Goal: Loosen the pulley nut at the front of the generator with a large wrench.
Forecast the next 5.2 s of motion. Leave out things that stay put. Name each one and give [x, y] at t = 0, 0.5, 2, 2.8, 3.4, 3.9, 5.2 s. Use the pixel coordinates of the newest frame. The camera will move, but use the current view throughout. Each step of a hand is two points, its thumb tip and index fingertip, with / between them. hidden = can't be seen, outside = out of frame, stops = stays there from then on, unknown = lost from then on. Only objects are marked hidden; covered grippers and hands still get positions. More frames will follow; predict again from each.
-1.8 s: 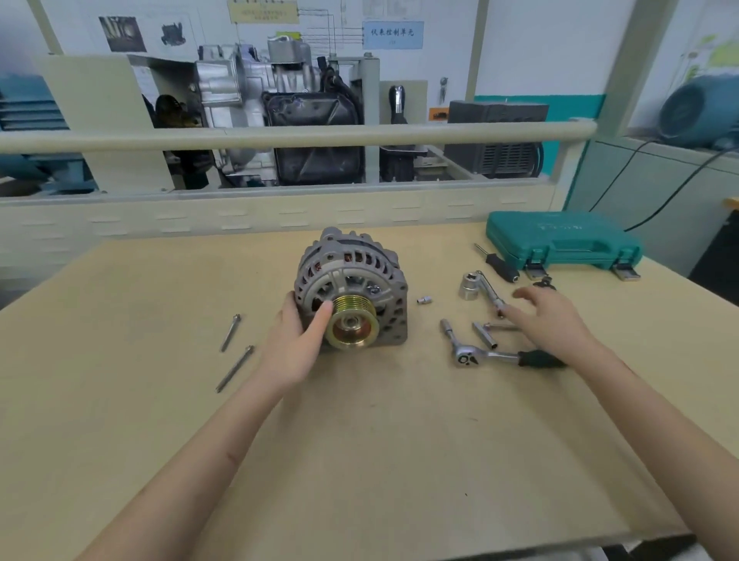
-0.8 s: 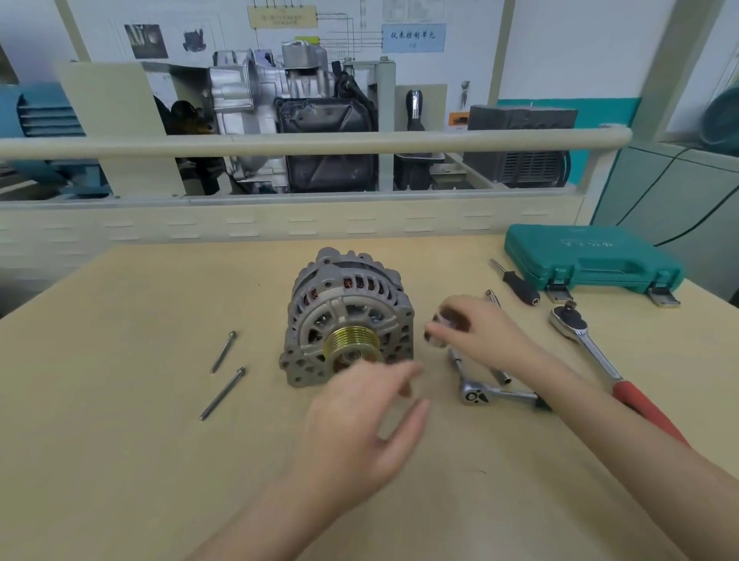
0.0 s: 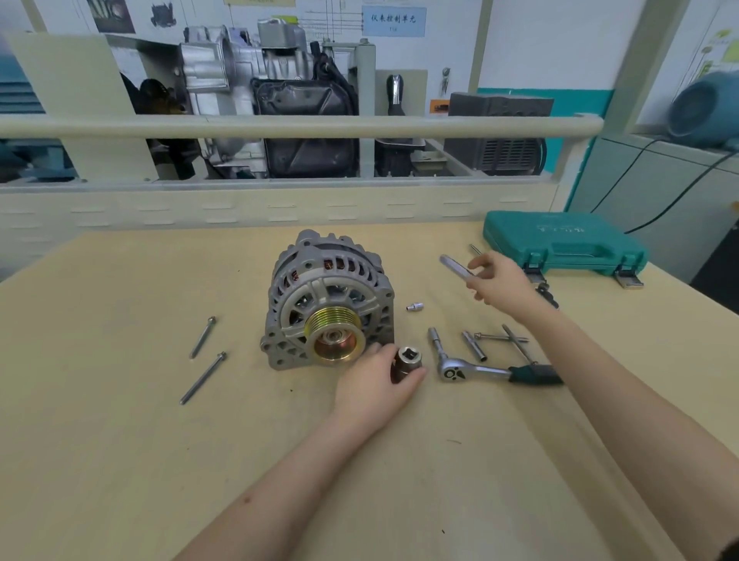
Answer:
large red-handled ratchet wrench: [547, 296] [547, 296] hidden [601, 336] [564, 291] [588, 283] [566, 465]
chrome extension bar: [464, 273] [436, 335] [415, 319] [422, 324] [419, 323] [423, 328] [310, 508]
large chrome socket: [406, 362] [407, 363] [407, 369] hidden hidden hidden [309, 415]
left hand: [425, 362]/[399, 365] [426, 361]/[408, 358] [427, 360]/[406, 358] [437, 330]/[429, 345] [436, 329]/[428, 349] [448, 329]/[423, 353] [329, 365]/[347, 369]
right hand: [466, 277]/[466, 267] [445, 329]/[434, 333] [464, 236]/[462, 243] [479, 238]/[494, 295] [422, 251]/[487, 285] [419, 250]/[494, 281] [360, 533]/[419, 456]

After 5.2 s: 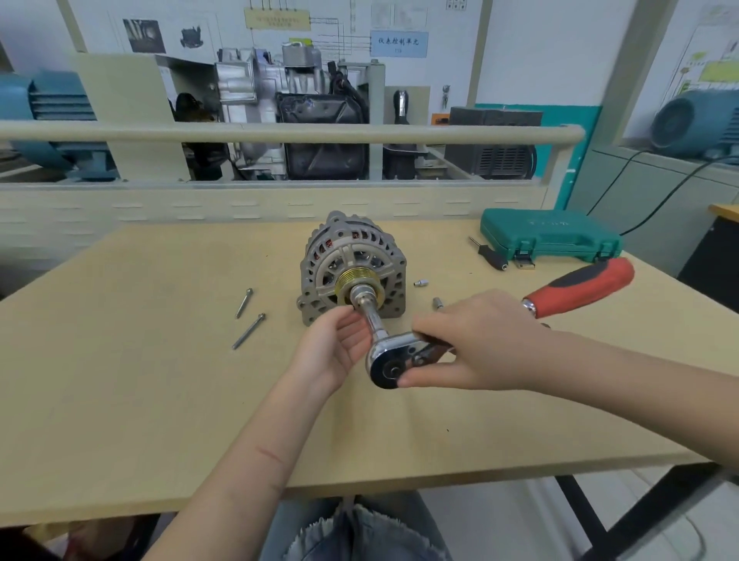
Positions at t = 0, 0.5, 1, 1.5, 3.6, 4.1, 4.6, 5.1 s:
large red-handled ratchet wrench: [522, 309] [510, 308] [522, 387] [510, 389] [483, 284] [471, 269] [486, 266] [502, 292]
chrome extension bar: [374, 323] [371, 330] [375, 328] [371, 338] [378, 333] [370, 324] stops
left hand: [358, 308]/[372, 312] [380, 304]/[395, 318] [387, 300]/[399, 317] [373, 302]/[380, 327] unknown
right hand: [393, 383]/[431, 347] [373, 383]/[379, 336] [375, 390]/[395, 382] [403, 397]/[403, 358] [434, 286]/[423, 318] [419, 270]/[408, 308] [424, 328]/[460, 361] [382, 379]/[384, 345]

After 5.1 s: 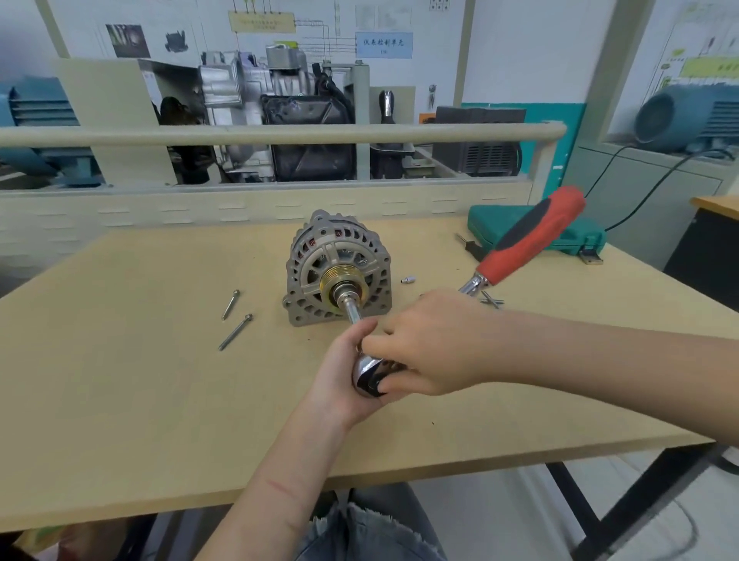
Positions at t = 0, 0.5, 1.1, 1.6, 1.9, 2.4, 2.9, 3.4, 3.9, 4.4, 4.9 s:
gold grooved pulley: [344, 287] [344, 287] [344, 287] [344, 287] [348, 286] [358, 289] stops
large red-handled ratchet wrench: [476, 282] [560, 298] [563, 308] stops
chrome extension bar: [353, 316] [358, 331] [363, 332] [366, 326] [374, 325] [388, 318] [397, 332] [380, 315] [376, 308] [379, 305] [384, 324]
large chrome socket: [346, 297] [347, 297] [348, 295] [345, 289] [350, 291] [365, 295] stops
left hand: [385, 324]/[393, 342] [380, 320]/[376, 345] [376, 319]/[406, 338] [282, 214]/[270, 219] [316, 220]/[333, 237] [309, 225]/[298, 245] [356, 307]/[359, 251] [364, 294]/[358, 264] [365, 289]/[366, 265] stops
right hand: [363, 373]/[366, 340] [478, 275]/[479, 270] [463, 268]/[464, 296] [358, 332]/[347, 341] [375, 339]/[385, 349] [399, 326]/[384, 299] [380, 326]/[369, 321] [392, 326]/[375, 297] [396, 323]/[380, 296] [391, 328]/[367, 286] [376, 330]/[373, 313]

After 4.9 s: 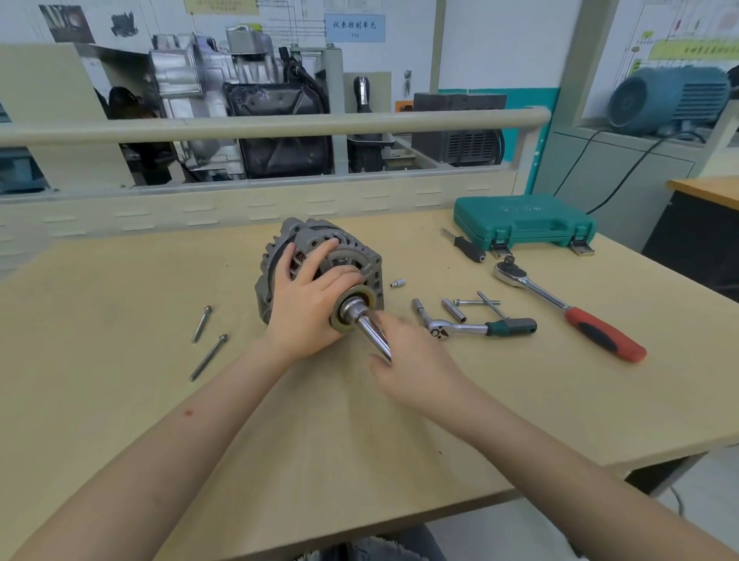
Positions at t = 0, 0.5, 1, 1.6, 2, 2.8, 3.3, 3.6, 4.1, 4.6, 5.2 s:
chrome extension bar: [379, 341] [388, 353] [397, 350] [389, 353] [381, 331] [393, 344] [406, 347] [401, 352] [387, 354] [392, 356] [395, 348]
right hand: [370, 349]/[365, 329] [361, 324]/[347, 339] [361, 320]/[357, 339] [372, 331]/[356, 326] [390, 334]/[382, 322] [394, 353]/[362, 329] [433, 347]/[423, 370] [415, 364]/[402, 352] [388, 378]/[383, 359] [389, 349]/[393, 328] [397, 349]/[387, 349]

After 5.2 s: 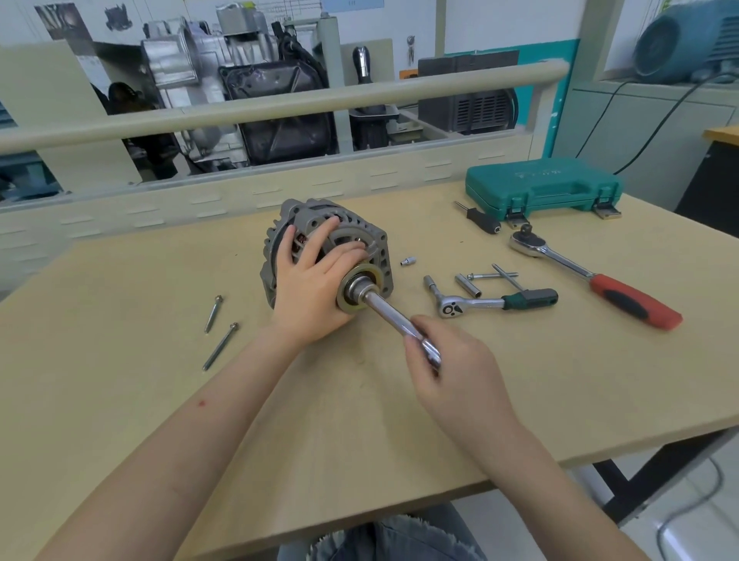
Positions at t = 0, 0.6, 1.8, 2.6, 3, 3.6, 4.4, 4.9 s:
gold grooved pulley: [360, 287] [359, 287] [359, 286] [359, 287] [360, 287] [346, 276] stops
chrome extension bar: [403, 327] [456, 342] [408, 331] [415, 338] [408, 340] [364, 320] [205, 292] [490, 241]
large chrome socket: [364, 290] [383, 306] [364, 291] [363, 292] [374, 304] [315, 326] [237, 251] [473, 236]
left hand: [362, 281]/[358, 253] [365, 287]/[359, 251] [364, 288]/[359, 255] [363, 288]/[358, 256] [370, 286]/[359, 251] [288, 294]/[327, 302] [213, 336]/[217, 334] [237, 347]/[221, 330]
right hand: [405, 328]/[394, 329] [462, 348]/[453, 335] [393, 322]/[393, 303] [391, 311]/[386, 343] [400, 346]/[410, 346] [372, 325]/[369, 321] [290, 290]/[284, 300] [503, 249]/[502, 252]

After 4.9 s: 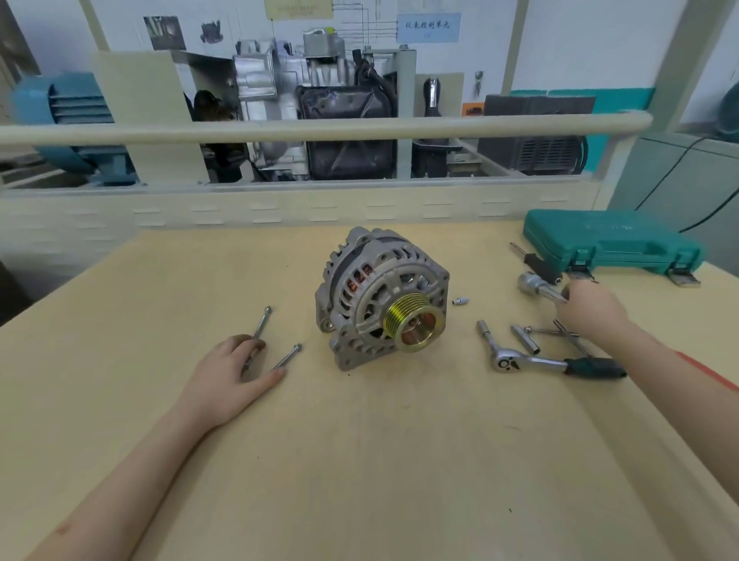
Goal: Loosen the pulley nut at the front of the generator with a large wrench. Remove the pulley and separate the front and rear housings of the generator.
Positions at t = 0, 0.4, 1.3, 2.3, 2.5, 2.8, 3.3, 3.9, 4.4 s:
gray metal generator: [381, 295] [381, 295] [384, 291] [384, 292] [384, 292] [384, 292] [385, 297] [389, 298] [407, 345]
gold grooved pulley: [413, 323] [413, 323] [415, 318] [384, 365] [296, 377] [225, 370] [219, 373] stops
chrome extension bar: [563, 301] [583, 321] stops
left hand: [282, 364]/[267, 342] [292, 356]/[259, 314] [398, 277]/[366, 237] [376, 334]/[355, 289] [335, 393]/[317, 348] [250, 390]/[236, 339] [354, 254]/[335, 240] [327, 279]/[355, 293] [339, 283]/[349, 279]
right hand: [567, 305]/[564, 307] [492, 279]/[507, 278] [387, 324]/[429, 294] [367, 372]/[355, 358] [306, 360]/[297, 406] [337, 346]/[334, 363] [386, 239]/[380, 240] [408, 258]/[408, 257] [474, 293]/[476, 261]

